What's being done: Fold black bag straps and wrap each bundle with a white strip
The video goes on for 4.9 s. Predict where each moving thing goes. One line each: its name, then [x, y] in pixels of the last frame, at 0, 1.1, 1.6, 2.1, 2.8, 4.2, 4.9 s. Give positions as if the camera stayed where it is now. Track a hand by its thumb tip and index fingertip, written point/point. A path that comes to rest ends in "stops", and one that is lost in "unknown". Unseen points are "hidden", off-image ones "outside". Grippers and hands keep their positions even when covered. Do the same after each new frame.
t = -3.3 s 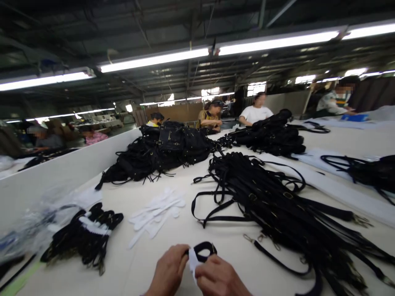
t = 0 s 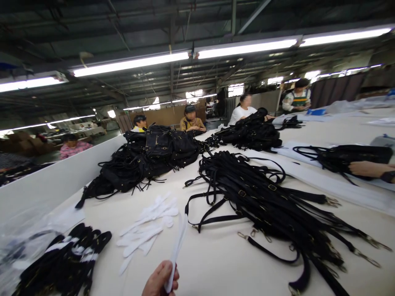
bunch of white strips: [176, 253] hidden [177, 282] [180, 278] [182, 282] [192, 289] [182, 282]

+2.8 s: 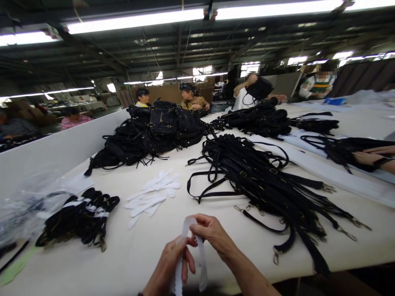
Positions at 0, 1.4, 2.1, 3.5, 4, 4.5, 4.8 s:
bunch of white strips: [187, 238] [195, 244] [186, 239] [179, 246] [184, 251] [165, 248] [176, 256]
left hand: [187, 235]/[195, 243] [179, 230]/[186, 234] [160, 221]/[162, 210] [179, 239]/[183, 245] [185, 241]/[189, 245] [168, 237]/[174, 242] [179, 243]/[185, 250]
right hand: [190, 226]/[187, 222] [191, 214]/[192, 222] [174, 222]/[179, 227] [177, 220]/[182, 227] [180, 226]/[186, 233] [197, 203]/[195, 201] [176, 223]/[175, 230]

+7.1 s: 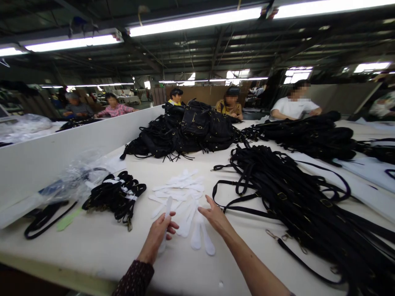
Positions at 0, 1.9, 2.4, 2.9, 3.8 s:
bunch of white strips: [165, 222] [182, 193] [190, 187] [186, 184] [185, 188]
left hand: [172, 214]/[174, 214] [180, 191]/[180, 177] [182, 184]/[185, 176] [179, 185]/[179, 175] [181, 178]/[182, 179]

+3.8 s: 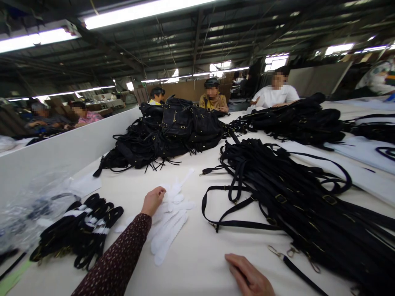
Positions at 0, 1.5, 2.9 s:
bunch of white strips: [170, 204] [155, 221] [144, 218]
left hand: [164, 192]/[166, 192] [135, 232]/[137, 219] [116, 241]/[117, 243]

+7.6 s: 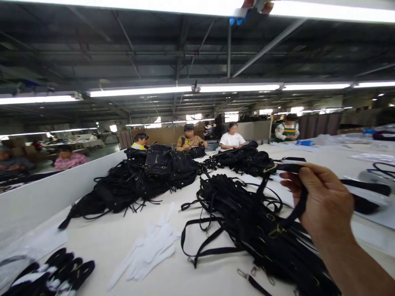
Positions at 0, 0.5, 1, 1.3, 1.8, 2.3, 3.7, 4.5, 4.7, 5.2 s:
black strap with metal buckle: [285, 169] [256, 194] [222, 223] [197, 243] [179, 286] [182, 295] outside outside stops

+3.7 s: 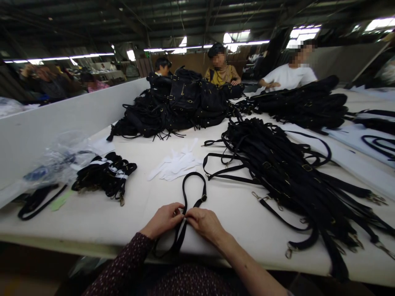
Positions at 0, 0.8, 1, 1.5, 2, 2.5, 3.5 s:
black strap with metal buckle: [188, 209] [190, 208] [191, 208] [191, 208] [190, 211] [190, 208] [196, 206]
left hand: [182, 214]/[186, 209] [181, 212]/[184, 203] [184, 215]/[187, 206] [191, 246]/[191, 223] [173, 237]/[175, 231] [167, 238]/[169, 234] [186, 229]/[191, 215]
right hand: [189, 218]/[185, 218] [186, 219]/[189, 214] [192, 218]/[188, 207] [192, 217]/[190, 220] [194, 221]/[186, 218] [190, 221]/[187, 217] [196, 222]/[191, 220]

